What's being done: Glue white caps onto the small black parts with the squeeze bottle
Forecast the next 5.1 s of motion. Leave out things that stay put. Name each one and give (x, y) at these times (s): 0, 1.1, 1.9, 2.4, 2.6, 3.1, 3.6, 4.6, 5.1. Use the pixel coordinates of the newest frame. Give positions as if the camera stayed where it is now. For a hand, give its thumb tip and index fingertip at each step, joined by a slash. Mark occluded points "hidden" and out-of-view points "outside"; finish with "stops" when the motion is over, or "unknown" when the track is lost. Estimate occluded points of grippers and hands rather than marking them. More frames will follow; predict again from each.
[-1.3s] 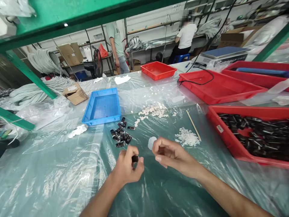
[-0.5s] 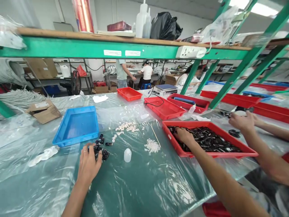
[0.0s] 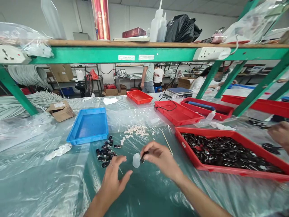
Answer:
translucent squeeze bottle: (136, 160) (139, 161) (143, 165) (144, 165) (144, 166) (146, 166) (150, 159) (147, 167) (148, 169)
small black part: (144, 157) (120, 158) (128, 164) (130, 166) (130, 166) (130, 164) (128, 167) (130, 168) (132, 169)
left hand: (127, 169)/(127, 159) (120, 157)/(121, 162) (127, 165)/(131, 163) (129, 166)/(133, 165) (129, 166)/(134, 165) (130, 166)/(135, 162) (132, 167)/(129, 170) (132, 169)/(135, 166) (132, 170)/(138, 168)
right hand: (142, 156)/(146, 153) (141, 167)/(140, 160) (147, 173)/(142, 158) (150, 174)/(143, 159) (150, 175)/(144, 160) (151, 175)/(145, 160) (151, 164)/(149, 154) (152, 177)/(146, 162) (155, 179)/(147, 160)

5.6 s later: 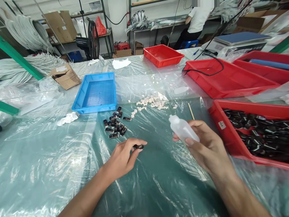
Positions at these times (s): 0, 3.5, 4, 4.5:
translucent squeeze bottle: (183, 130) (150, 137) stops
small black part: (139, 146) (127, 157) (131, 156) (134, 156)
left hand: (140, 149)/(147, 143) (141, 151)/(133, 150) unknown
right hand: (182, 138)/(184, 128) (185, 117)/(184, 113) (185, 116)/(185, 111) (172, 144)/(165, 141)

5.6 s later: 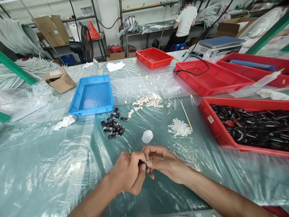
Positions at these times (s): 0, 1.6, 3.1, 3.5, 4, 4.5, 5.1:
translucent squeeze bottle: (147, 137) (147, 137) (152, 133) (154, 139) (155, 143) (157, 149) (168, 137)
small black part: (142, 163) (119, 128) hidden hidden hidden hidden hidden
left hand: (145, 168)/(148, 167) (122, 129)/(122, 117) (134, 140)/(136, 137) (133, 140)/(136, 137) (134, 141)/(138, 139) (134, 141)/(138, 139) (138, 143)/(143, 138)
right hand: (146, 163)/(147, 163) (210, 113)/(213, 107) (153, 140)/(150, 131) (156, 143)/(151, 134) (159, 146)/(152, 137) (160, 151)/(148, 142) (164, 141)/(162, 131)

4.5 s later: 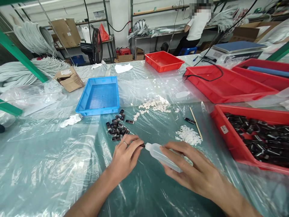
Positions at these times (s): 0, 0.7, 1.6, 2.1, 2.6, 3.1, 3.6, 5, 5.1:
translucent squeeze bottle: (165, 157) (178, 145) (173, 154) (170, 159) (170, 159) (184, 140) (148, 139) stops
small black part: (142, 145) (143, 146) (142, 148) (144, 150) (143, 149) (143, 150) (130, 138) (123, 150) (123, 152)
left hand: (140, 146)/(144, 144) (144, 149)/(150, 144) (143, 148)/(147, 147) (144, 149)/(148, 151) (144, 149)/(148, 149) (142, 149)/(145, 150) (132, 140)/(133, 139) (129, 152)/(128, 152) (128, 153)/(127, 153)
right hand: (167, 159)/(156, 149) (173, 149)/(172, 138) unknown

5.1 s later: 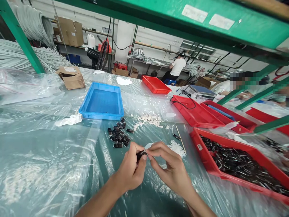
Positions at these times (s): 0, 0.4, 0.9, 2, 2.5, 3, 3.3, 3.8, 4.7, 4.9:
small black part: (141, 155) (140, 153) (136, 152) (150, 163) (149, 161) (149, 161) (149, 161) (148, 161) (151, 166) (152, 166)
tiny white cap: hidden hidden hidden (161, 166) (156, 168) (158, 170) (158, 171) (161, 164) (156, 167) (156, 167)
left hand: (148, 156)/(144, 157) (147, 153)/(142, 150) (144, 151)/(139, 146) (156, 168)/(153, 157) (155, 166)/(152, 156) (156, 165)/(152, 156) (156, 165)/(152, 157) (155, 165)/(152, 156) (163, 176)/(156, 163) (163, 174)/(158, 164)
right hand: (150, 157)/(144, 155) (162, 147)/(154, 143) (167, 147)/(171, 148) (164, 165)/(163, 168) (160, 168)/(160, 173) unknown

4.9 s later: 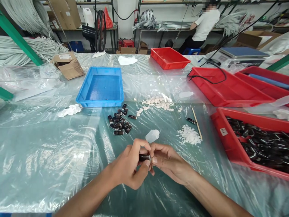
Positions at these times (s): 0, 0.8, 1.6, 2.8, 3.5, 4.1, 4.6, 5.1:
translucent squeeze bottle: (152, 136) (152, 136) (152, 136) (152, 136) (169, 140) (172, 145) (174, 148) (184, 140)
small black part: (144, 158) (142, 156) (129, 125) hidden hidden hidden hidden hidden
small black part: (191, 121) (191, 121) (196, 116) (143, 136) (142, 135) (144, 138) stops
left hand: (157, 168)/(152, 156) (153, 159)/(147, 149) (130, 127)/(130, 124) (146, 139)/(148, 137) (144, 138)/(147, 134) (146, 140)/(152, 138) stops
right hand: (152, 161)/(152, 160) (175, 143)/(172, 146) (190, 116)/(188, 114) (160, 141)/(158, 127) (165, 147)/(166, 133) (168, 151)/(171, 138) (170, 153)/(171, 141) (176, 145)/(180, 132)

